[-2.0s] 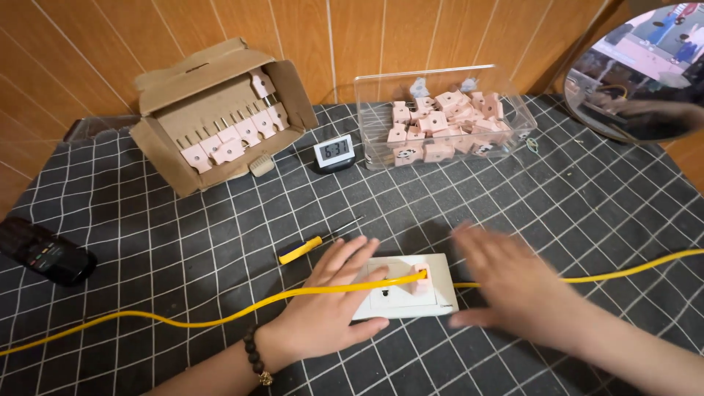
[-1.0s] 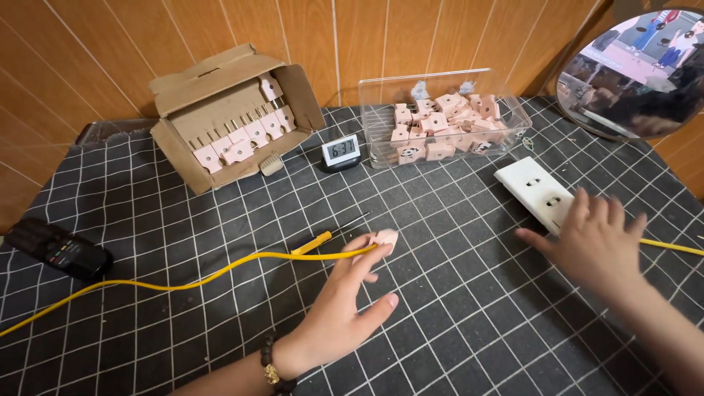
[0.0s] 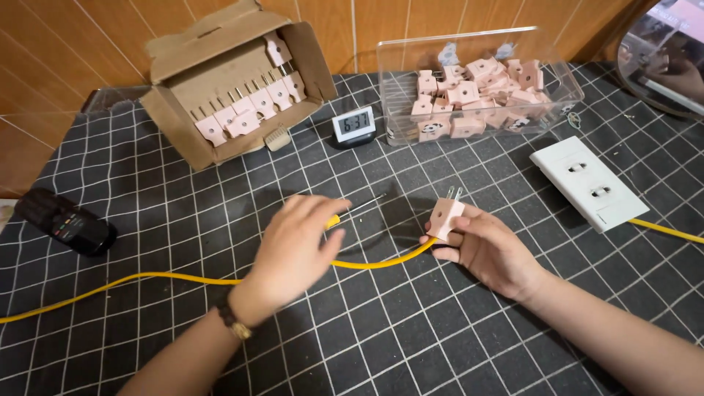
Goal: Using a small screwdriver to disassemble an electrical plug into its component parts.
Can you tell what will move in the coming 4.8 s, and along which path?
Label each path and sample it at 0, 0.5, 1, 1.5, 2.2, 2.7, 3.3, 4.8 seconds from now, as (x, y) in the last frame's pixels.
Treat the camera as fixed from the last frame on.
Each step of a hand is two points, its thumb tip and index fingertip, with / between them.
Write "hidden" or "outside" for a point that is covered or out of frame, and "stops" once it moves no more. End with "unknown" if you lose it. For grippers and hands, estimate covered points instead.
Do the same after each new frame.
yellow-handled screwdriver: (334, 220) (365, 236) (361, 243) (367, 249) (369, 238) (373, 248) (372, 239) (369, 249)
pink plug body: (445, 218) (449, 221) (447, 228) (451, 233) (450, 237) (451, 231) (451, 232) (448, 244)
left hand: (338, 239)/(350, 211) (360, 243)/(366, 223) (365, 251)/(372, 235) (361, 247)/(374, 235) (355, 236)/(370, 234) (364, 247)/(373, 244) (363, 248)/(375, 226) (362, 243)/(371, 242)
right hand: (458, 218)/(430, 214) (463, 222)/(437, 200) (461, 231)/(437, 206) (456, 246)/(450, 207) (453, 244)/(450, 210) (454, 243)/(453, 209) (450, 244)/(448, 210) (441, 249)/(438, 225)

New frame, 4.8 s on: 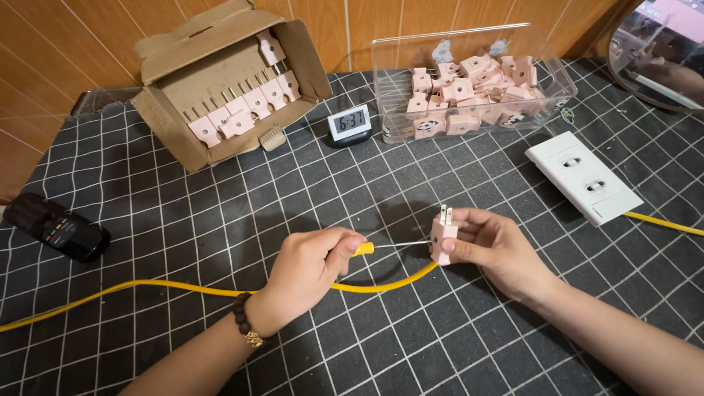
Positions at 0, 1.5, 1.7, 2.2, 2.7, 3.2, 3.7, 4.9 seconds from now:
yellow-handled screwdriver: (365, 247) (369, 240) (365, 251) (369, 248) (370, 240) (368, 240) (365, 249) (376, 272)
left hand: (357, 241)/(366, 240) (362, 249)/(376, 231) (363, 248)/(372, 243) (365, 253)/(373, 236) (363, 252)/(374, 226) (362, 248)/(369, 222) (358, 243)/(367, 242) (382, 286)/(381, 263)
right hand: (438, 245)/(434, 221) (452, 244)/(446, 210) (452, 250)/(447, 214) (454, 246)/(448, 210) (452, 245)/(446, 212) (452, 244)/(441, 214) (444, 247)/(439, 219) (449, 240)/(452, 223)

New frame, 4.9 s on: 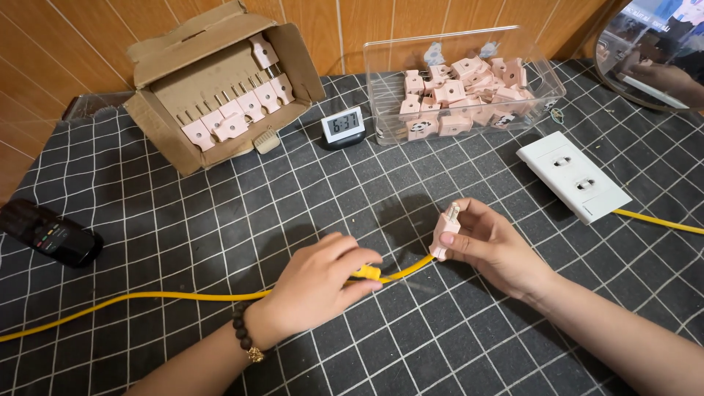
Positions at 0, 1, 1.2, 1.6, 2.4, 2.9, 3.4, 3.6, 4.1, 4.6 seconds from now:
yellow-handled screwdriver: (372, 273) (368, 274) (366, 273) (368, 275) (374, 289) (377, 288) (373, 260) (361, 243) stops
pink plug body: (445, 233) (455, 216) (442, 219) (421, 224) (473, 186) stops
pink plug cover half: hidden (409, 235) (409, 235) (415, 228) (470, 192) stops
metal plug prong: hidden (428, 179) (424, 175) (428, 181) (436, 208) (442, 217) (443, 228) (442, 229) stops
left hand: (378, 286)/(377, 264) (369, 278)/(367, 269) (368, 276)/(364, 269) (370, 278)/(367, 270) (372, 293)/(372, 282) (380, 297)/(375, 282) (375, 270)/(375, 252) (363, 250)/(366, 236) stops
right hand: (443, 240)/(446, 223) (444, 231)/(451, 203) (420, 260)/(413, 217) (422, 266)/(401, 228) (443, 231)/(438, 221) (445, 232)/(436, 218) (449, 225)/(440, 216) (450, 228)/(440, 219) (448, 232)/(439, 224) (449, 232)/(442, 225)

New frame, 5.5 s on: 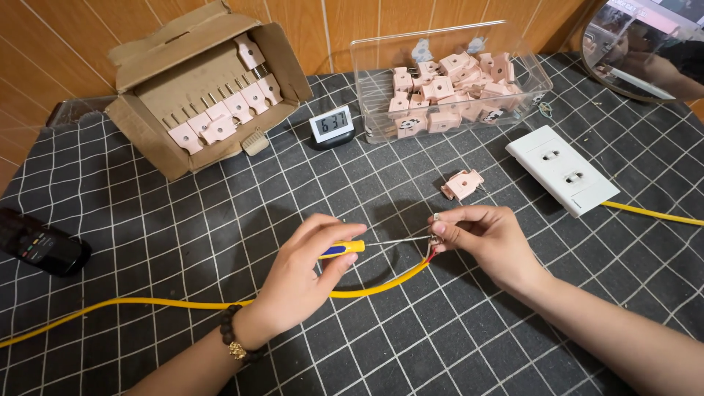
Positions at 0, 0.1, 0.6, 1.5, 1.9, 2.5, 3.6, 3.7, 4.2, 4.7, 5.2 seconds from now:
yellow-handled screwdriver: (356, 246) (354, 251) (368, 296) (374, 326) (379, 339) (369, 322) (367, 315) (367, 312) (369, 258) (366, 265) (366, 263)
long yellow cable: (218, 306) (216, 305) (215, 306) (212, 329) stops
pink plug body: (463, 183) (463, 183) (463, 183) (463, 183) (463, 183) (452, 189) (404, 301) (405, 302) (442, 227) (442, 231) (442, 234)
metal plug prong: (435, 231) (434, 233) (436, 231) (402, 292) (398, 304) (393, 306) (393, 301) (394, 294) (428, 220) stops
left hand: (352, 254)/(362, 230) (346, 247)/(358, 238) (367, 301)/(365, 286) (382, 303)/(400, 298) (383, 312)/(402, 306) (370, 290)/(381, 299) (367, 285)/(387, 290) (376, 289)/(385, 286) (363, 272)/(364, 254) (358, 273)/(361, 260) (368, 279)/(366, 250)
right hand: (437, 229)/(430, 225) (436, 232)/(429, 227) (445, 226)/(437, 216) (408, 301)/(400, 299) (406, 321)/(393, 318) (479, 204)/(451, 175) (396, 313)/(392, 326) (396, 307)/(391, 322) (429, 232)/(418, 225) (430, 237)/(419, 220) (432, 240)/(433, 244)

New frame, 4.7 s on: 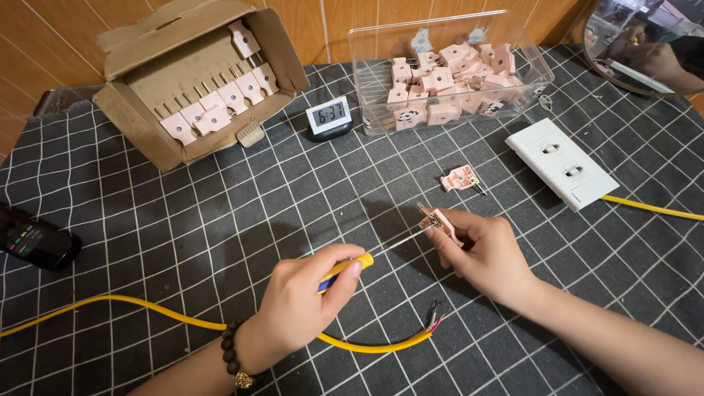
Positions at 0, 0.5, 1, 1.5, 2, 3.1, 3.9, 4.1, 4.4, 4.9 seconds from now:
yellow-handled screwdriver: (365, 261) (365, 259) (374, 270) (372, 265) (362, 245) (343, 302) (363, 338) (363, 339) (364, 346) (354, 247)
pink plug body: (442, 225) (442, 229) (440, 234) (441, 236) (498, 167) (430, 258) (410, 287) (410, 294) (410, 302) (440, 225)
metal plug prong: (427, 215) (426, 214) (422, 221) (423, 223) hidden (420, 235) (396, 265) hidden hidden hidden
metal plug prong: (479, 187) (479, 187) (479, 187) (479, 187) (479, 187) (405, 289) (396, 286) (395, 289) (394, 286) hidden
left hand: (357, 269)/(361, 255) (368, 274)/(366, 245) (372, 276)/(375, 271) (369, 271)/(376, 270) (351, 250)/(367, 247) (378, 286)/(393, 256) (357, 279)/(385, 280) (360, 282)/(387, 282) (369, 296)/(391, 292) (359, 259)/(352, 223)
right hand: (430, 232)/(419, 214) (432, 235)/(433, 239) (427, 240)/(428, 242) (427, 242)/(442, 256) (484, 161)/(483, 177) (427, 253)/(405, 271) (405, 283)/(402, 309) (405, 288)/(392, 309) (400, 304)/(405, 323) (432, 226)/(423, 244)

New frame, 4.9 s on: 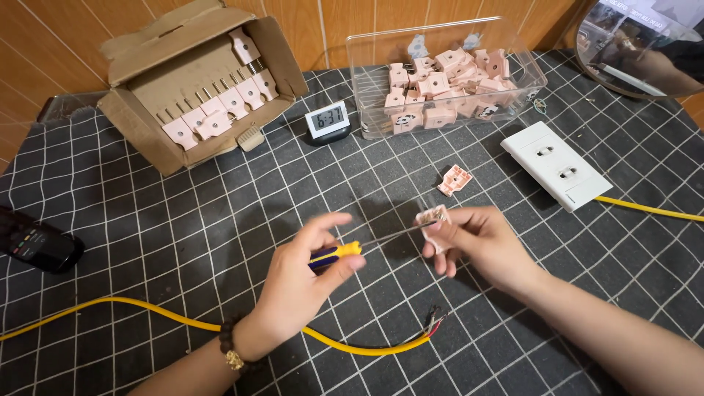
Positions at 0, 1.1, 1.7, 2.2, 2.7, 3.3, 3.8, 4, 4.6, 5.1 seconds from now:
yellow-handled screwdriver: (352, 249) (361, 261) (363, 259) (335, 226) (329, 228) stops
pink plug body: (436, 227) (438, 224) (437, 222) (478, 171) (450, 188) (414, 254) (416, 251) (417, 250) (419, 247) (411, 270)
pink plug cover half: (454, 179) (454, 179) (454, 179) (453, 180) (429, 199) (387, 278) (380, 285) (379, 286) (378, 282) (388, 279)
metal plug prong: hidden (436, 209) (436, 207) hidden hidden (406, 238) (411, 236) (411, 233) (412, 227) (405, 247)
metal plug prong: hidden (427, 209) (428, 207) hidden hidden (396, 244) (400, 241) (401, 238) (402, 231) (396, 252)
left hand: (357, 261)/(350, 225) (355, 269)/(360, 252) (363, 278)/(365, 247) (312, 254)/(346, 228) (337, 260)/(350, 233) (378, 292)/(395, 275) (370, 282)/(377, 288) (360, 278)/(370, 285) (371, 276)/(367, 283) (372, 274)/(377, 272)
right hand: (428, 228)/(420, 246) (431, 228)/(424, 233) (433, 230)/(427, 231) (471, 175)/(455, 172) (447, 195)/(433, 184) (412, 256)/(390, 256) (415, 252)/(389, 243) (415, 252)/(389, 246) (415, 247)/(390, 253) (413, 270)/(385, 274)

